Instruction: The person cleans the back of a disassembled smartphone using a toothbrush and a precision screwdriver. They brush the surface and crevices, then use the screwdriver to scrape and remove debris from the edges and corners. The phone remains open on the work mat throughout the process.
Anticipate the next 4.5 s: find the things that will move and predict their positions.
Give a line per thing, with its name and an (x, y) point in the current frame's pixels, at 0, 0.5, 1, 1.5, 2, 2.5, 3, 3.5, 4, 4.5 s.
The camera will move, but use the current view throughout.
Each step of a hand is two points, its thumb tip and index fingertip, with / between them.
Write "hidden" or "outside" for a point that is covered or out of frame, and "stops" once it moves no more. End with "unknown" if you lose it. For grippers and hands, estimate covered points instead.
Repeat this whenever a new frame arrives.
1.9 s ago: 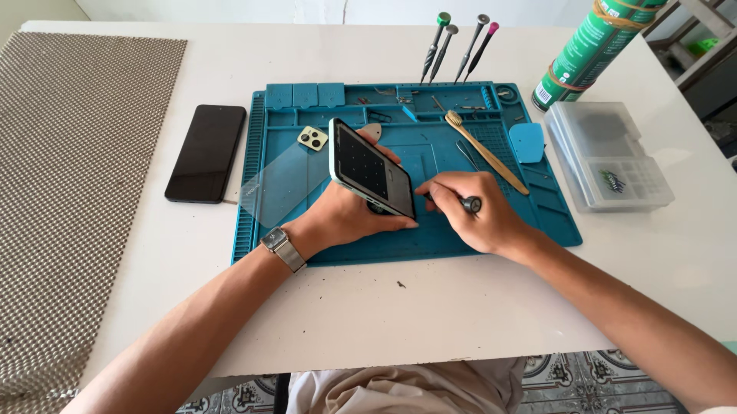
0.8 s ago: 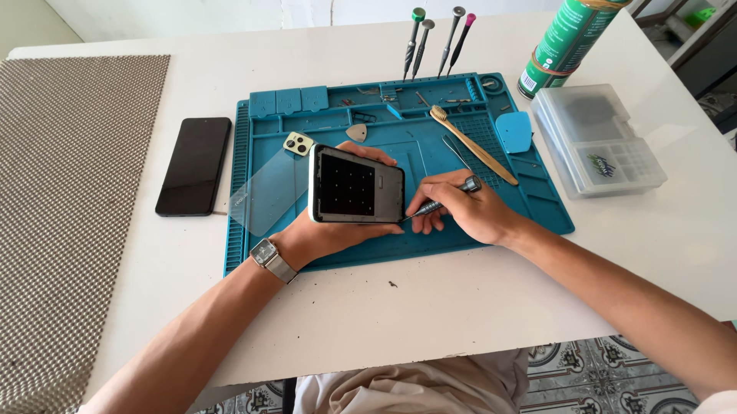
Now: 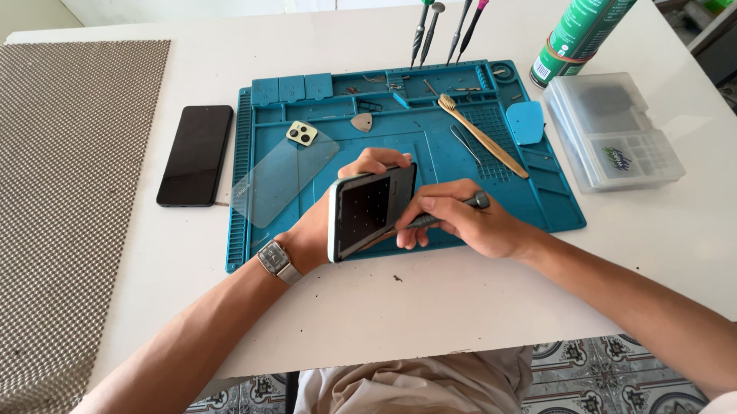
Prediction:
disassembled smartphone with pale green frame: (372, 210) (372, 208) (374, 215) (376, 211) (375, 213) (375, 211) (374, 198) stops
gray metal precision screwdriver: (444, 213) (418, 232) (438, 214) (451, 196) (454, 193) (453, 209) (460, 183) (458, 198) (451, 183) (442, 175)
left hand: (402, 240)/(390, 171) (405, 248)/(391, 172) (409, 234)/(395, 181) (409, 237)/(392, 170) (410, 240)/(395, 175) (409, 237)/(394, 172) (409, 233)/(394, 164) (411, 234)/(400, 173) stops
right hand: (425, 199)/(403, 228) (394, 227)/(377, 258) (417, 206)/(405, 238) (432, 187)/(424, 218) (434, 182)/(428, 214) (429, 204)/(431, 218) (430, 178)/(429, 183) (432, 185)/(428, 199) (426, 171)/(427, 193) (420, 157)/(419, 180)

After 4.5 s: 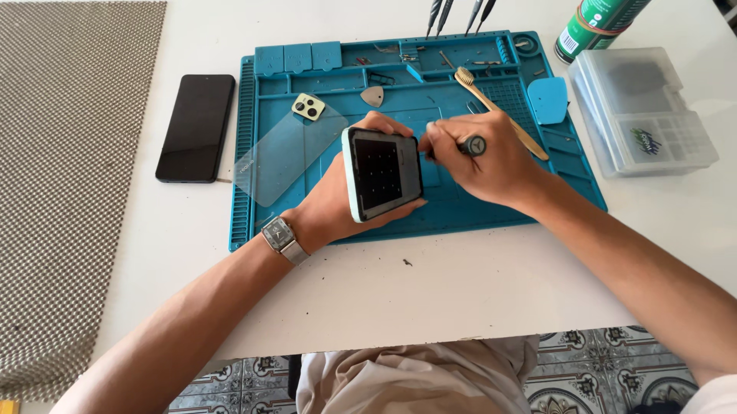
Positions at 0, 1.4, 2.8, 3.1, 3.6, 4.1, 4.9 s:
disassembled smartphone with pale green frame: (383, 173) (381, 180) (374, 193) (372, 190) (376, 197) stops
gray metal precision screwdriver: (453, 149) (458, 170) (441, 194) (415, 211) (439, 193) (448, 177) (449, 180)
left hand: (421, 209)/(409, 143) (418, 212)/(400, 138) (405, 235)/(393, 156) (396, 258)/(392, 151) (407, 228)/(395, 153) stops
right hand: (429, 129)/(428, 154) (438, 149)/(433, 187) (414, 174)/(396, 222) (384, 194)/(370, 243) (414, 178)/(403, 221) (424, 163)/(415, 206) (424, 165)/(415, 207)

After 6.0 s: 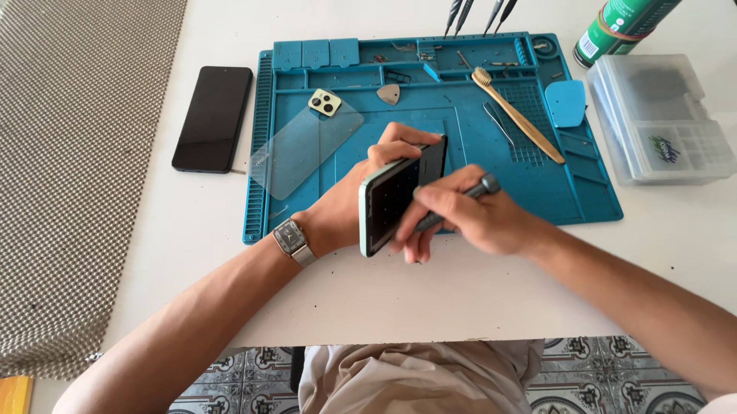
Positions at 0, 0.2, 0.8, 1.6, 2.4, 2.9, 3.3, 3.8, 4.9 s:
disassembled smartphone with pale green frame: (400, 193) (400, 192) (387, 144) (383, 139) (386, 138) (383, 168) (384, 107) (367, 152) (378, 140)
gray metal precision screwdriver: (449, 209) (445, 216) (483, 176) (484, 128) (502, 123) (482, 144) (488, 142) (474, 155) (470, 156)
left hand: (423, 232)/(412, 151) (426, 225)/(412, 151) (422, 219)/(411, 125) (402, 180)/(416, 115) (381, 137)/(406, 135) (361, 110)/(413, 155) (290, 108)/(387, 131) (425, 237)/(429, 148) (424, 220)/(405, 123)
right hand: (422, 191)/(408, 238) (421, 200)/(404, 245) (479, 142)/(448, 192) (473, 113)/(446, 112) (499, 95)/(459, 111) (452, 127)/(450, 129) (458, 121)/(454, 146) (442, 143)/(430, 166) (442, 153)/(429, 150)

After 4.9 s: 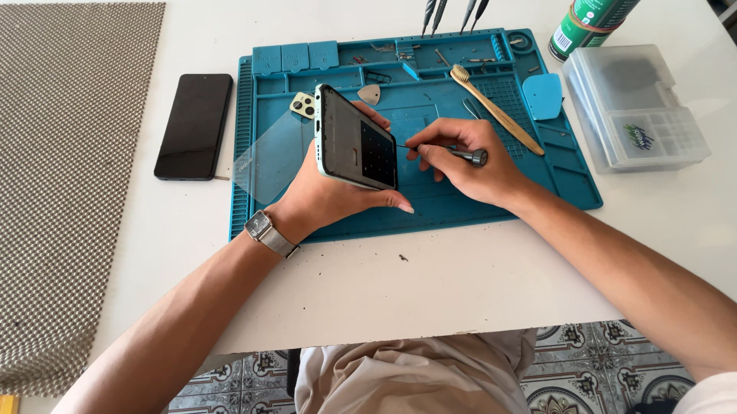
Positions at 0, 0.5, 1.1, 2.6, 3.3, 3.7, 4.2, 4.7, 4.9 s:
disassembled smartphone with pale green frame: (357, 140) (355, 138) (363, 126) (363, 127) (357, 129) (343, 134) stops
gray metal precision screwdriver: (450, 153) (448, 153) (440, 154) (440, 138) (444, 136) (457, 151) (450, 161) (447, 171) (448, 169)
left hand: (406, 218)/(384, 123) (405, 214)/(390, 140) (408, 213)/(384, 111) (408, 210)/(384, 125) (404, 211)/(387, 142) (394, 212)/(394, 136) (393, 208)/(396, 141) stops
right hand: (422, 151)/(410, 149) (421, 151)/(408, 149) (415, 151)/(402, 146) (417, 121)/(405, 150) (424, 119)/(408, 146) (433, 145)/(416, 163) (429, 156)/(415, 176) (428, 166)/(414, 185) (430, 164)/(415, 184)

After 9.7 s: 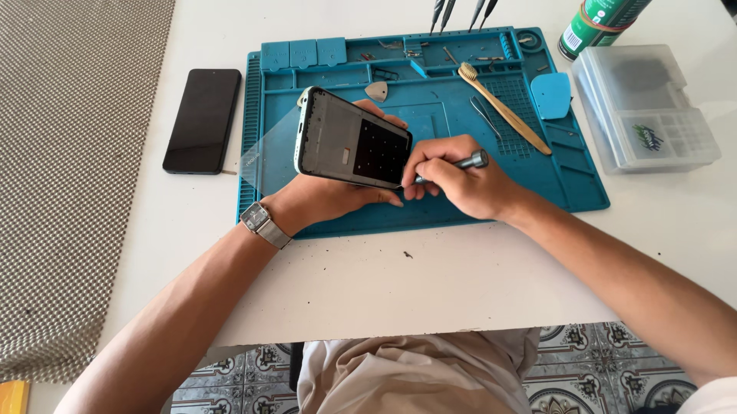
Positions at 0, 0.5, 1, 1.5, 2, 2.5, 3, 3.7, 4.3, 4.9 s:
disassembled smartphone with pale green frame: (354, 141) (356, 142) (355, 141) (373, 179) (388, 161) (393, 157) (377, 163) (386, 166) (382, 167) (374, 176)
gray metal precision screwdriver: (446, 169) (444, 169) (443, 172) (470, 130) (466, 177) (445, 214) (418, 223) (462, 136) (436, 137) (441, 137)
left hand: (396, 212)/(403, 141) (397, 210)/(405, 143) (398, 208)/(405, 146) (394, 180)/(389, 126) (364, 153)/(368, 102) (384, 203)/(375, 99) (381, 237)/(370, 91) (383, 245)/(379, 99) (373, 242)/(373, 85) (358, 251)/(366, 94)
right hand: (426, 169)/(414, 190) (419, 168)/(406, 189) (413, 170)/(399, 192) (453, 109)/(430, 136) (439, 171)/(426, 167) (401, 212)/(426, 195) (378, 232)/(403, 211) (427, 131)/(432, 145) (412, 139)/(408, 132) (432, 130)/(413, 133)

